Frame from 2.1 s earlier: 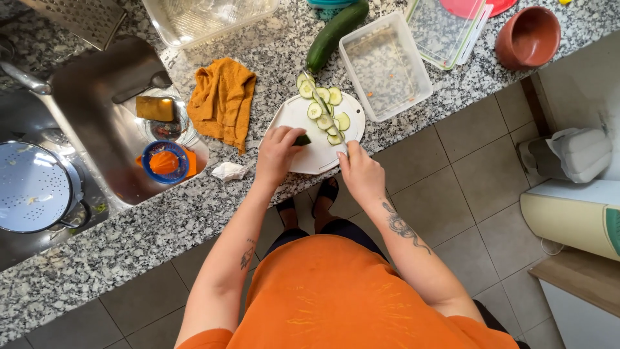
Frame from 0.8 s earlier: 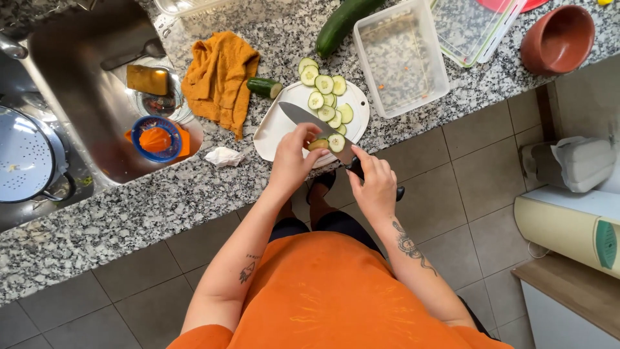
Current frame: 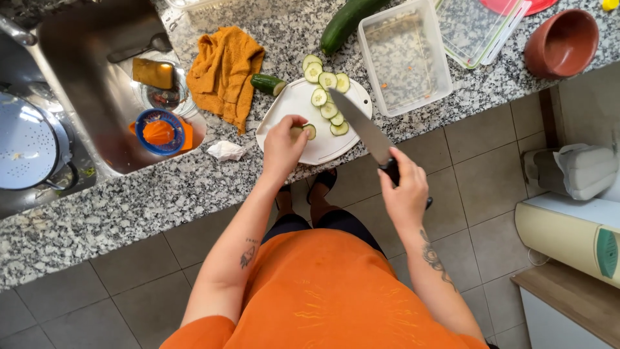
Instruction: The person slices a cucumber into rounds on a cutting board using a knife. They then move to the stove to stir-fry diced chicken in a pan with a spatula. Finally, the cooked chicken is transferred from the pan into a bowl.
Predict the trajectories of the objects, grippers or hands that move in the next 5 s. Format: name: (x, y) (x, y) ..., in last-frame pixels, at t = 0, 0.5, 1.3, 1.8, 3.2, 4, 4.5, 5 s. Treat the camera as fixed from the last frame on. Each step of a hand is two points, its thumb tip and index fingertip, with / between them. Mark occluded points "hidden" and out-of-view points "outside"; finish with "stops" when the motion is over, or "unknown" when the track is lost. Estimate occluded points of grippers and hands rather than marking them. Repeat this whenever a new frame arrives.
kitchen knife with black handle: (377, 144) (388, 135) (377, 103) (374, 107) (374, 107) (374, 107) hidden hidden
short cucumber end piece: (268, 84) (268, 84) (268, 84) (278, 78) (283, 44) (283, 44) hidden hidden
long green cucumber: (349, 19) (349, 19) (349, 19) (349, 19) (372, 1) (494, 12) hidden hidden
left hand: (310, 133)/(307, 123) (325, 101)/(322, 90) (270, 112)/(267, 100) (274, 85)/(271, 60) (358, 23)/outside (575, 160)/(587, 150) outside outside
right hand: (380, 173)/(391, 151) (396, 157)/(400, 144) (372, 126)/(388, 109) (346, 118)/(359, 104) (387, 135)/(398, 117) (583, 181)/(591, 175) outside outside

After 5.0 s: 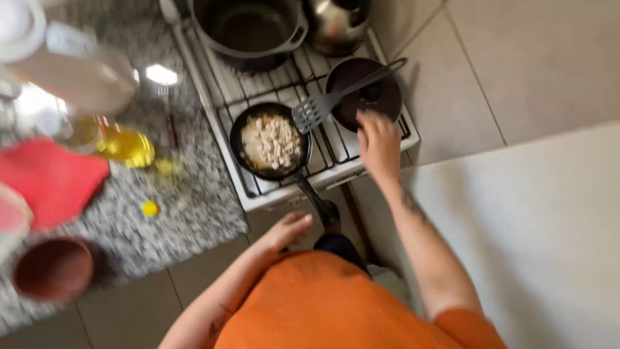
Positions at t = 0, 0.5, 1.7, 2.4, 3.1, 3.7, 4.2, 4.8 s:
gray slotted spatula: (347, 92) (344, 112) (315, 142) (314, 119) (322, 131) (348, 103) (320, 107) (297, 96)
diced chicken: (271, 142) (271, 142) (258, 140) (263, 146) (263, 148) (266, 149) (261, 149) (268, 150)
left hand: (311, 218)/(304, 214) (295, 197)/(307, 197) (291, 211)/(302, 215) (291, 214)/(303, 217) (290, 214)/(303, 217) (284, 216)/(296, 221) stops
right hand: (358, 133)/(358, 119) (352, 124)/(338, 111) (311, 162)/(299, 150) (301, 143)/(291, 134) (313, 151)/(303, 141) (343, 126)/(329, 122) (313, 131)/(303, 129) (290, 124)/(282, 127)

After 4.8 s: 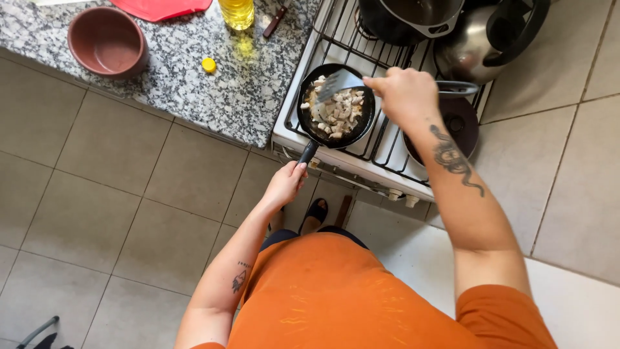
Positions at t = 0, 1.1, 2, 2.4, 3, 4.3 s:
gray slotted spatula: (392, 85) (391, 134) (391, 105) (377, 90) (415, 108) (434, 106)
left hand: (303, 165)/(307, 177) (336, 175)/(342, 181) (327, 177)/(334, 184) (309, 174)/(314, 183) (307, 172)/(313, 181) (313, 169)/(313, 185)
right hand: (377, 92)/(369, 90) (388, 138)/(379, 118) (385, 104)/(377, 93) (363, 92)/(355, 94) (407, 111)/(396, 108) (419, 112)/(409, 101)

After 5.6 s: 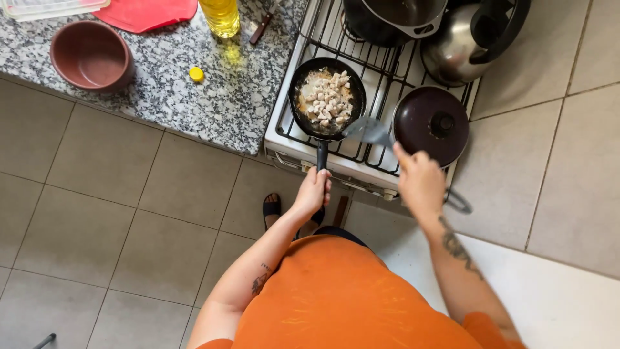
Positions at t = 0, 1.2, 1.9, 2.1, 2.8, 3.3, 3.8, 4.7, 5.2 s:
gray slotted spatula: (405, 157) (351, 153) (385, 119) (383, 134) (399, 116) (376, 121) (390, 90) (434, 120) (407, 142)
small black frying pan: (327, 98) (324, 111) (323, 108) (324, 109) (323, 102) (325, 99) (327, 105) stops
diced chicken: (325, 97) (322, 105) (321, 105) (321, 106) (323, 101) (322, 101) (325, 111) (324, 98) (324, 98)
left hand: (322, 170)/(330, 176) (318, 187)/(325, 192) (313, 182)/(320, 189) (312, 182)/(319, 190) (320, 169)/(326, 177) (319, 170)/(326, 177) (308, 171)/(314, 180) (308, 172)/(314, 180) (314, 173)/(322, 181)
right hand: (405, 165)/(395, 145) (356, 151)/(350, 147) (385, 129)/(372, 111) (386, 142)/(373, 124) (395, 120)/(390, 101) (372, 121)/(368, 105) (387, 95)/(364, 89) (424, 126)/(404, 119) (401, 149)/(387, 132)

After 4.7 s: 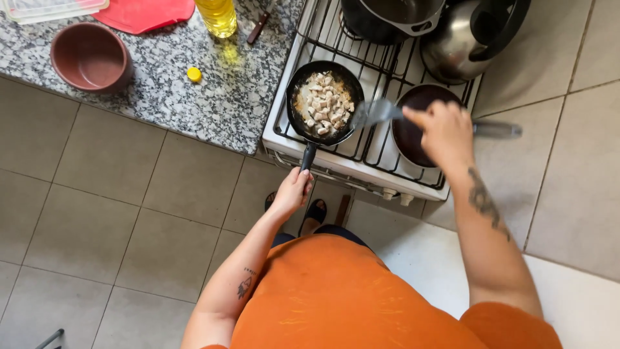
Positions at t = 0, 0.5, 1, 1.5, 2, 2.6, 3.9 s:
gray slotted spatula: (431, 118) (404, 141) (408, 129) (417, 108) (351, 134) hidden hidden
left hand: (306, 171)/(312, 179) (312, 172)/(320, 181) (319, 177)/(326, 184) (288, 185)/(292, 189) (206, 300)/(222, 300) outside outside
right hand: (422, 125)/(402, 117) (399, 148)/(384, 131) (409, 137)/(398, 121) (417, 113)/(412, 102) (244, 128)/(238, 123) outside outside

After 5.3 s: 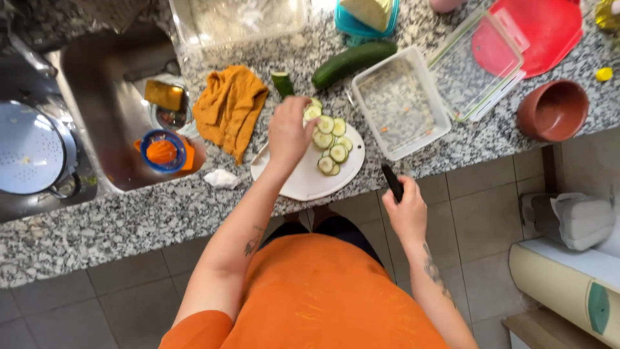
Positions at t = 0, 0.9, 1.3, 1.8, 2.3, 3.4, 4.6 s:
kitchen knife with black handle: (380, 158) (356, 173) (332, 184) (324, 187) (306, 157) (358, 168) (381, 221)
long green cucumber: (353, 61) (270, 154) (268, 170) (271, 173) (271, 176) (268, 174) (259, 175)
left hand: (320, 119)/(312, 101) (266, 180)/(257, 152) (291, 181)/(282, 152) (300, 172)/(295, 155) (300, 173)/(294, 156) (295, 189)/(298, 155) (289, 184)/(294, 156)
right hand: (390, 189)/(399, 179) (364, 210)/(368, 198) (343, 224)/(334, 199) (335, 229)/(325, 205) (313, 197)/(306, 173) (370, 201)/(371, 177) (382, 240)/(379, 224)

